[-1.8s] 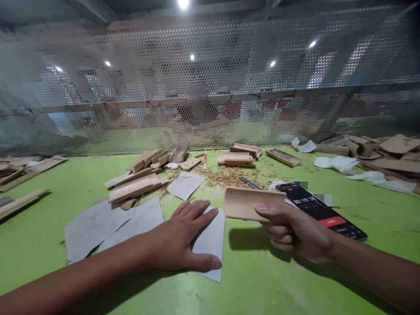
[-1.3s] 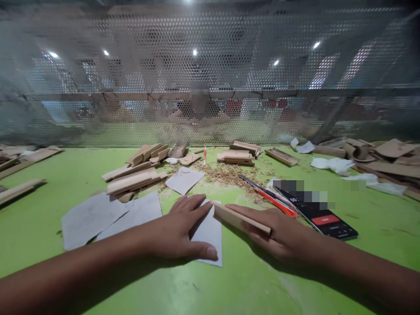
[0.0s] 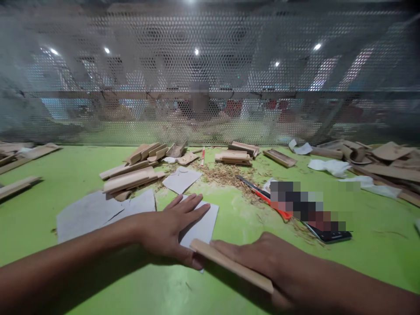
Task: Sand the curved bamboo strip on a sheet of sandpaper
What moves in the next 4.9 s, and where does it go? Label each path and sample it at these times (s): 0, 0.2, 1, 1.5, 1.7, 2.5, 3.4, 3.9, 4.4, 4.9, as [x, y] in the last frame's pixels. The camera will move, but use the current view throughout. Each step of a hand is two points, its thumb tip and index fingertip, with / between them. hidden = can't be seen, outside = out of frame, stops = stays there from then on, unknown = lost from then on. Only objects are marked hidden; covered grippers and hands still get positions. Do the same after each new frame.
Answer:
curved bamboo strip: [232, 266] [236, 240] [237, 237] [237, 231] [234, 270] [229, 265] [246, 229] [246, 212] [229, 274] [242, 214]
white sandpaper sheet: [196, 230] [193, 234] [190, 236] [190, 235] [189, 236] [190, 234] [186, 234] [181, 237] [182, 227] [204, 221]
left hand: [200, 273]/[207, 206] [200, 276]/[211, 210] [188, 288]/[209, 213] [189, 286]/[208, 211] [188, 284]/[208, 211] [188, 280]/[208, 211] [189, 279]/[206, 211] [185, 225]/[182, 200] [173, 192]/[172, 198] [165, 210]/[184, 203]
right hand: [240, 277]/[208, 256] [237, 256]/[211, 242] [241, 265]/[214, 251] [241, 261]/[221, 253] [240, 264]/[217, 251] [245, 257]/[217, 238] [250, 239]/[226, 211] [247, 224]/[228, 201] [238, 293]/[202, 260] [241, 224]/[223, 206]

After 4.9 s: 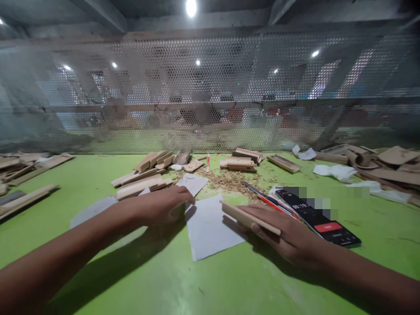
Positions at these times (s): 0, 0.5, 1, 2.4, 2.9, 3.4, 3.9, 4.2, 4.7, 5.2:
curved bamboo strip: [251, 220] [252, 213] [257, 201] [261, 195] [258, 208] [245, 223] [237, 252] [235, 231] [234, 237] [230, 225]
white sandpaper sheet: [213, 227] [215, 225] [221, 221] [213, 218] [205, 245] [202, 238] stops
left hand: [176, 215]/[194, 209] [190, 214]/[205, 217] [200, 206]/[206, 208] [204, 227]/[212, 199] [215, 264]/[217, 214] [219, 271]/[214, 210] [215, 281]/[216, 215] [215, 280]/[219, 216] [213, 280]/[216, 214] [217, 279]/[218, 213]
right hand: [251, 229]/[232, 212] [250, 214]/[235, 216] [258, 203]/[247, 219] [255, 197]/[268, 223] [258, 204]/[291, 239] [247, 233]/[228, 223] [240, 250]/[224, 254] [240, 242]/[222, 244] [241, 244]/[217, 242] [241, 236]/[222, 240]

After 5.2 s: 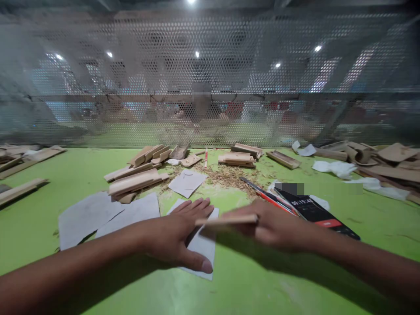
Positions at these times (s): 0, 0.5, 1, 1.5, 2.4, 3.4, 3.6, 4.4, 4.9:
curved bamboo strip: [227, 222] [231, 218] [228, 222] [233, 226] [235, 201] [239, 203] [232, 234] stops
right hand: [238, 234]/[219, 238] [228, 237]/[231, 251] [230, 240]/[222, 247] [243, 237]/[224, 238] [234, 200]/[257, 221] [235, 208]/[244, 224] [237, 228]/[220, 223] [234, 231]/[218, 227] [233, 231]/[219, 229]

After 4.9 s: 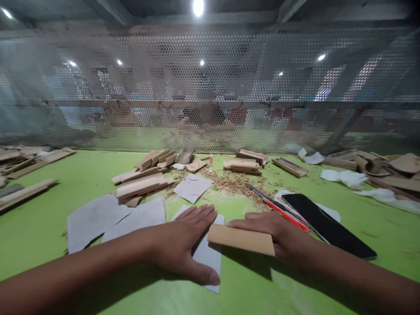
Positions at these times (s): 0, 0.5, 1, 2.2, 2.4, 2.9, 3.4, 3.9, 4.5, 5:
curved bamboo strip: [241, 240] [246, 215] [247, 208] [241, 228] [242, 226] [242, 243] [242, 236] [246, 213] [254, 205] [237, 242]
right hand: [242, 240]/[227, 237] [238, 221]/[248, 236] [243, 207]/[265, 237] [236, 237]/[227, 241] [238, 242]/[226, 244] [240, 241]/[234, 250] [240, 241]/[219, 232] [242, 227]/[241, 232] [258, 207]/[287, 232] [238, 250]/[231, 254]

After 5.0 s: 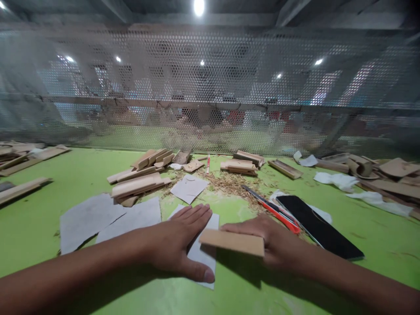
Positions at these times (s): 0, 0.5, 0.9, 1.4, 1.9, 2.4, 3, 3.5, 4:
curved bamboo strip: [232, 242] [234, 225] [230, 252] [231, 238] [233, 226] [233, 234] [233, 247] [236, 248] [238, 231]
right hand: [232, 250]/[226, 254] [233, 246]/[227, 251] [232, 246]/[221, 255] [230, 235]/[228, 238] [227, 233]/[226, 240] [227, 238]/[231, 246] [232, 242]/[238, 254] [234, 245]/[239, 255] [236, 244]/[246, 255]

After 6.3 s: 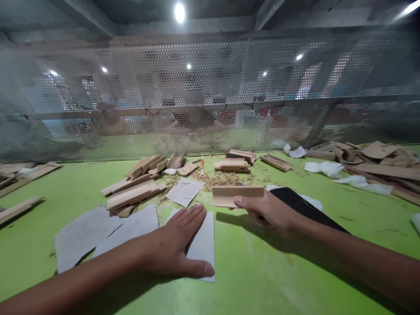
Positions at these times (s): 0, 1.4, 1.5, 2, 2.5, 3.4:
curved bamboo strip: [238, 197] [231, 220] [229, 245] [229, 249] [228, 216] [229, 232]
right hand: [232, 198]/[237, 212] [233, 240]/[212, 228] [235, 253]/[213, 244] [234, 257]/[207, 247] [227, 213]/[252, 232] [234, 237]/[211, 221]

